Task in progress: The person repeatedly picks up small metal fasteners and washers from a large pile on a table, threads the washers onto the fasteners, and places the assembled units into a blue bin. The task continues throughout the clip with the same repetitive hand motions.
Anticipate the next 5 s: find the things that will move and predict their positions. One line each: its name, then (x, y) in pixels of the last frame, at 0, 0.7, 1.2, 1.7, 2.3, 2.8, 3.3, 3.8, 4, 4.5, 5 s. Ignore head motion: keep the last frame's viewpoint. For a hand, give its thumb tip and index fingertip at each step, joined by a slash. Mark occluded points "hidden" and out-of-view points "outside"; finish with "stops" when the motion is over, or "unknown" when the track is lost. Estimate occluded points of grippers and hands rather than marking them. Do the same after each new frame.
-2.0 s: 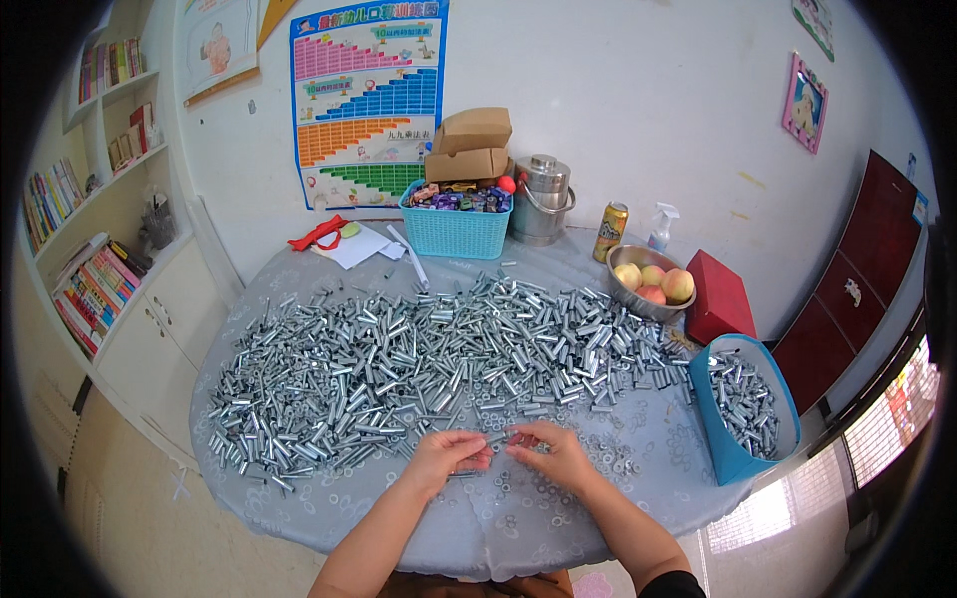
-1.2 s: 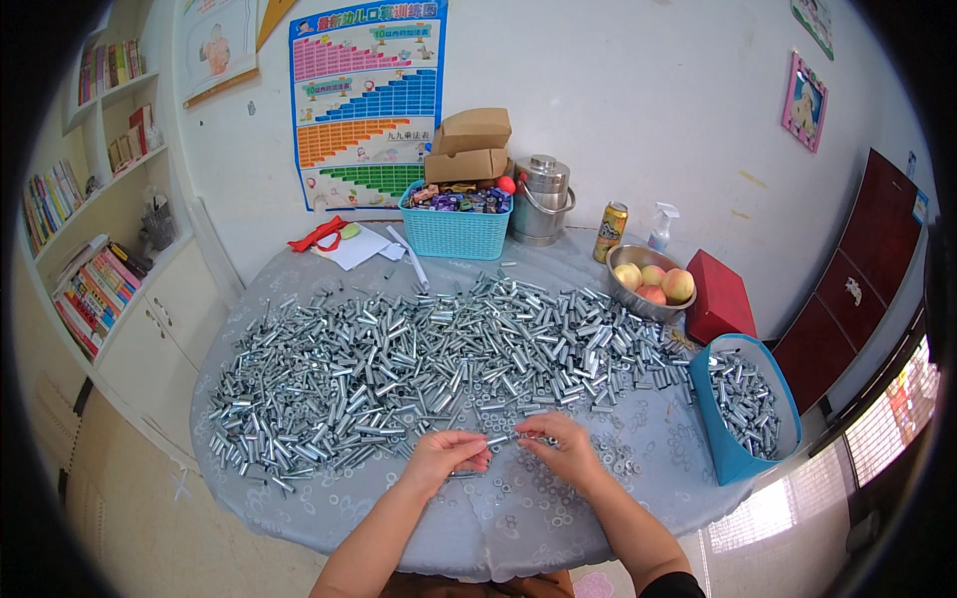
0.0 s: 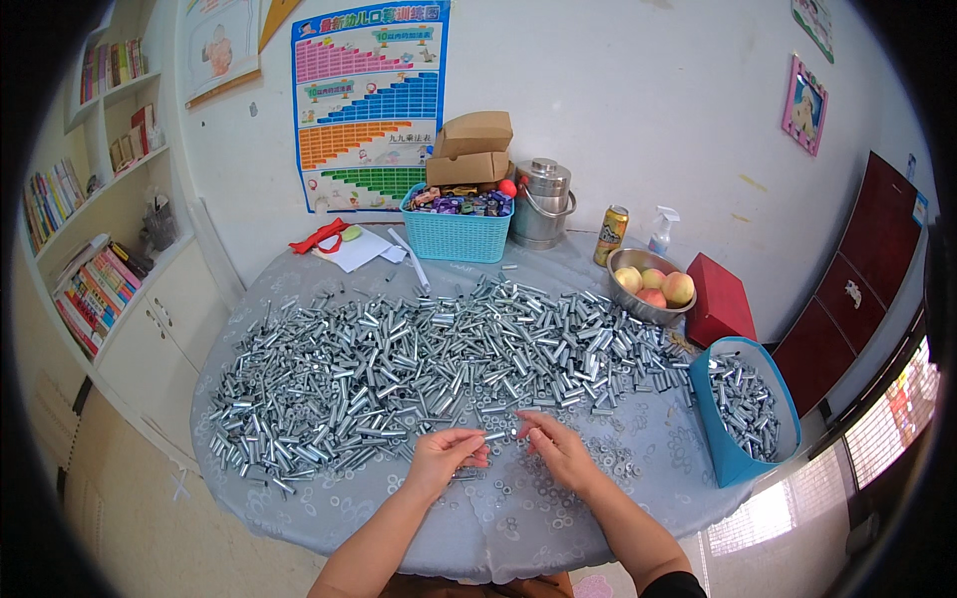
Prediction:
silver expansion bolt: (495, 437) (507, 442) (548, 402) (735, 378) hidden hidden hidden hidden hidden hidden hidden
silver expansion bolt sleeve: hidden hidden hidden hidden (536, 413) (528, 416) (527, 417) (510, 434) (506, 433) (502, 447) (496, 433)
left hand: (477, 439)/(484, 433) (487, 447)/(493, 439) (471, 435)/(472, 418) (456, 424)/(459, 413) (449, 429)/(446, 423) (458, 486)/(451, 479) (475, 438)/(469, 437) (480, 439)/(479, 437) (479, 438)/(480, 431) (495, 449)/(499, 438) (482, 440)/(490, 431)
right hand: (533, 430)/(521, 423) (529, 438)/(519, 430) (560, 412)/(561, 400) (734, 386)/(740, 381) (557, 418)/(552, 408) (535, 424)/(538, 415) (528, 426)/(528, 412) (518, 441)/(514, 427) (514, 443)/(510, 427) (501, 459)/(497, 444) (524, 436)/(524, 428)

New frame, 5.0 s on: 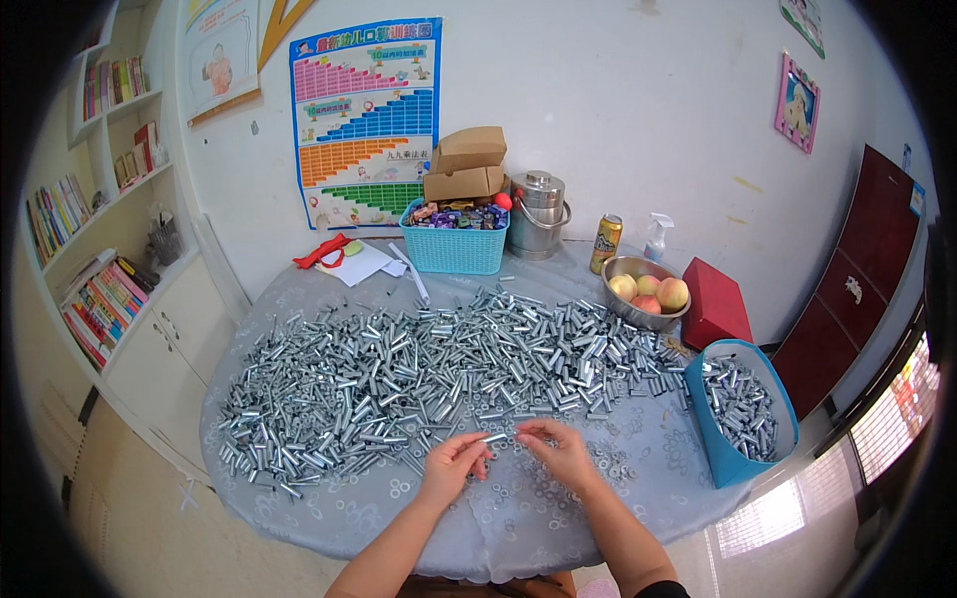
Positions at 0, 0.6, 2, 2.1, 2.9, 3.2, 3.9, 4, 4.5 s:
left hand: (480, 446)/(487, 436) (480, 447)/(487, 438) (483, 451)/(493, 456) (483, 451)/(493, 456) (464, 438)/(479, 444) stops
right hand: (520, 440)/(520, 433) (526, 460)/(528, 450) (522, 441)/(517, 435) (522, 442)/(516, 435) (520, 453)/(523, 440) (520, 451)/(526, 440) (518, 446)/(517, 433) (520, 446)/(520, 438) (530, 436)/(520, 442)

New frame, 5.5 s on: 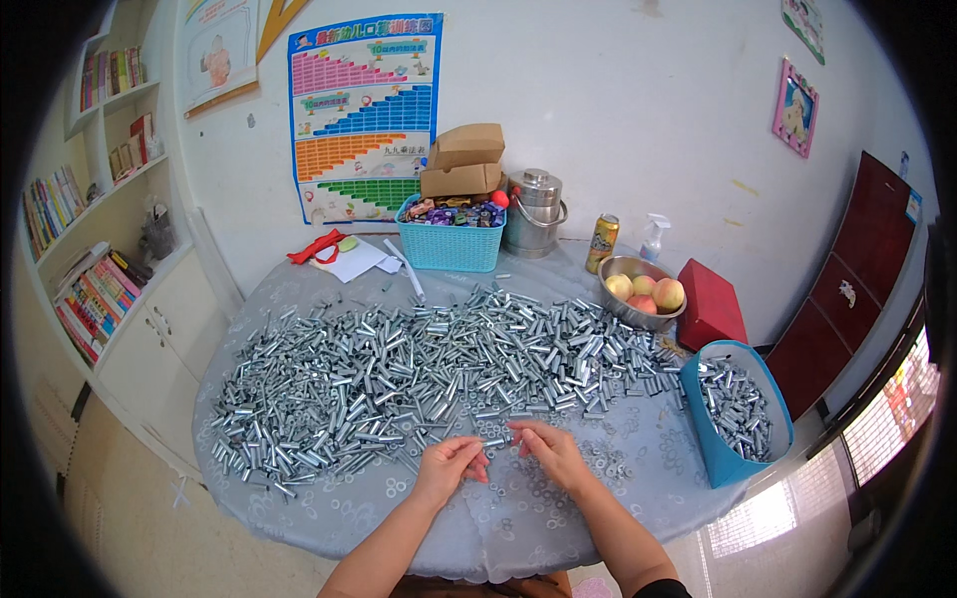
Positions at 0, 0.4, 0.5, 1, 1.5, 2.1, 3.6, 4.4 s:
silver expansion bolt sleeve: (495, 443) (494, 443) (513, 423) (717, 375) hidden hidden hidden hidden
silver expansion bolt sleeve: hidden hidden hidden hidden (523, 414) (522, 418) (494, 444) (482, 437)
left hand: (476, 445)/(485, 443) (483, 452)/(486, 433) (473, 445)/(476, 424) (416, 414)/(422, 408) (410, 421)/(412, 416) (424, 429)/(423, 426) (480, 448)/(488, 434) (471, 443)/(479, 434)
right hand: (525, 433)/(511, 427) (515, 442)/(510, 431) (532, 426)/(530, 415) (716, 382)/(723, 376) (552, 419)/(545, 406) (525, 427)/(523, 411) (498, 450)/(498, 433) (515, 453)/(520, 443)

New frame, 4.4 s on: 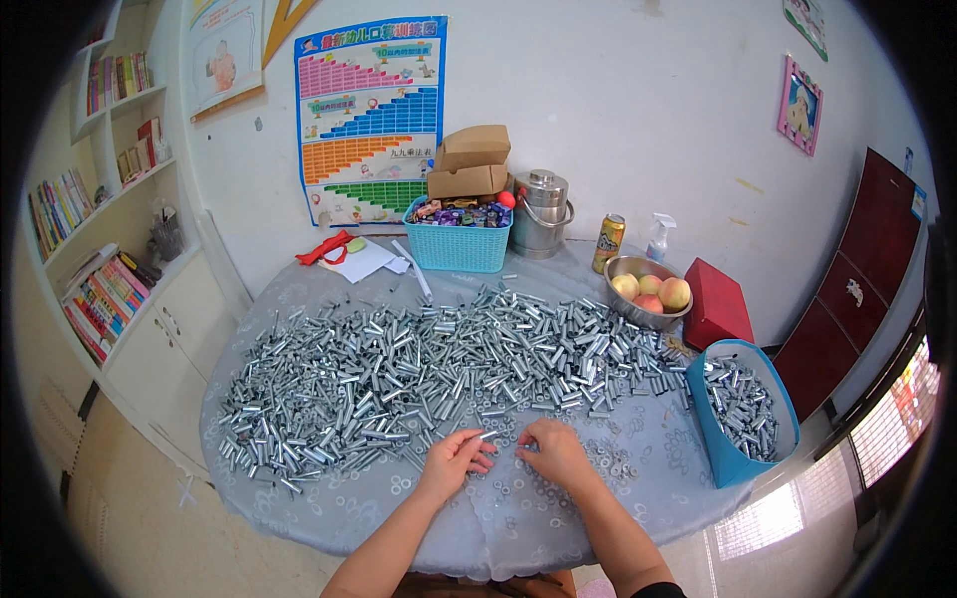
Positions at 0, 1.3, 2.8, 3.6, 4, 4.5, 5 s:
left hand: (476, 442)/(485, 433) (477, 441)/(490, 449) (464, 432)/(475, 438) (473, 439)/(483, 445) (475, 441)/(485, 449) (472, 439)/(485, 446) (478, 443)/(488, 452)
right hand: (520, 452)/(526, 442) (503, 447)/(499, 437) (499, 448)/(496, 441) (510, 432)/(510, 427) (506, 438)/(507, 429) (515, 448)/(514, 435) (512, 443)/(509, 428)

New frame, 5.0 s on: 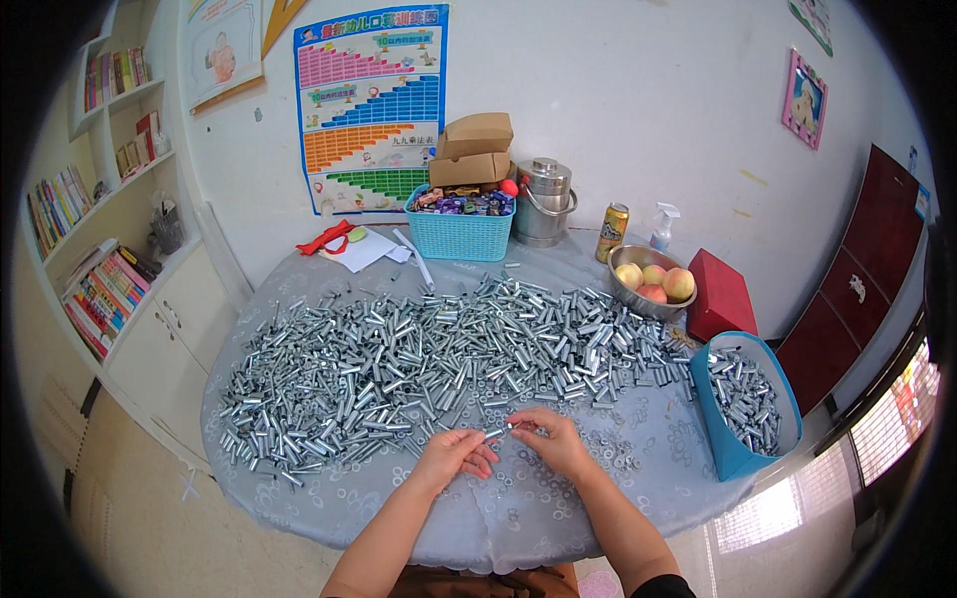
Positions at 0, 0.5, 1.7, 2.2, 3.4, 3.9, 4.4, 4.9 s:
silver expansion bolt sleeve: (496, 432) (494, 432) (499, 433) (604, 376) hidden hidden hidden hidden
left hand: (480, 434)/(490, 443) (479, 433)/(490, 441) (483, 436)/(494, 434) (472, 423)/(475, 415) (475, 428)/(471, 414) stops
right hand: (515, 434)/(511, 419) (522, 422)/(514, 430) (510, 438)/(507, 426) (607, 379)/(610, 370) (598, 380)/(593, 368) unknown

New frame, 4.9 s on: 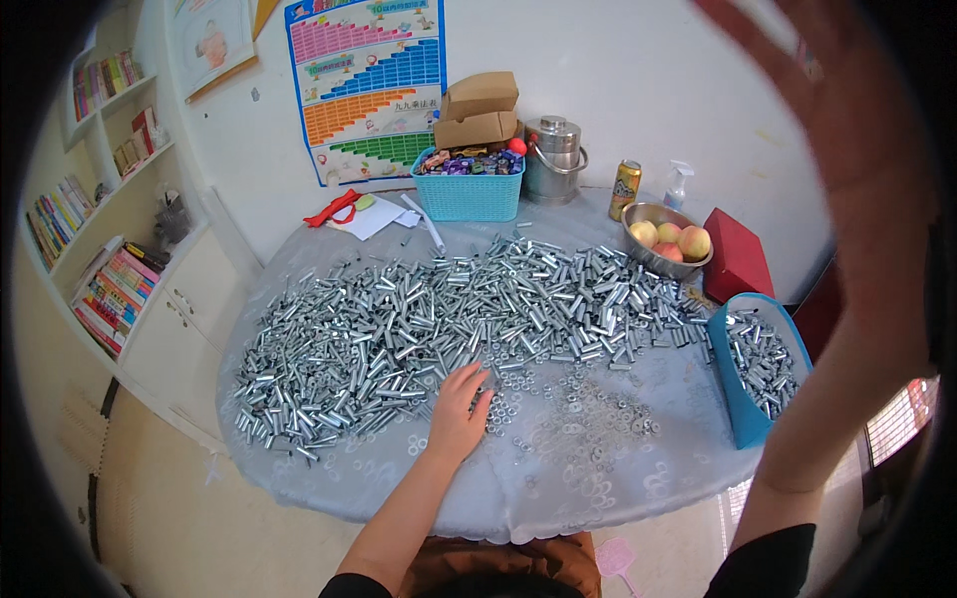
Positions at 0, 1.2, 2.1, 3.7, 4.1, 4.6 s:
silver metal sleeve: hidden (548, 361) (545, 358) (538, 366) (537, 371) (522, 386)
left hand: (490, 395)/(484, 374) (488, 386)/(496, 374) (500, 380)/(502, 377) (497, 381)/(497, 380) (507, 392)/(505, 393) (511, 390)/(515, 379)

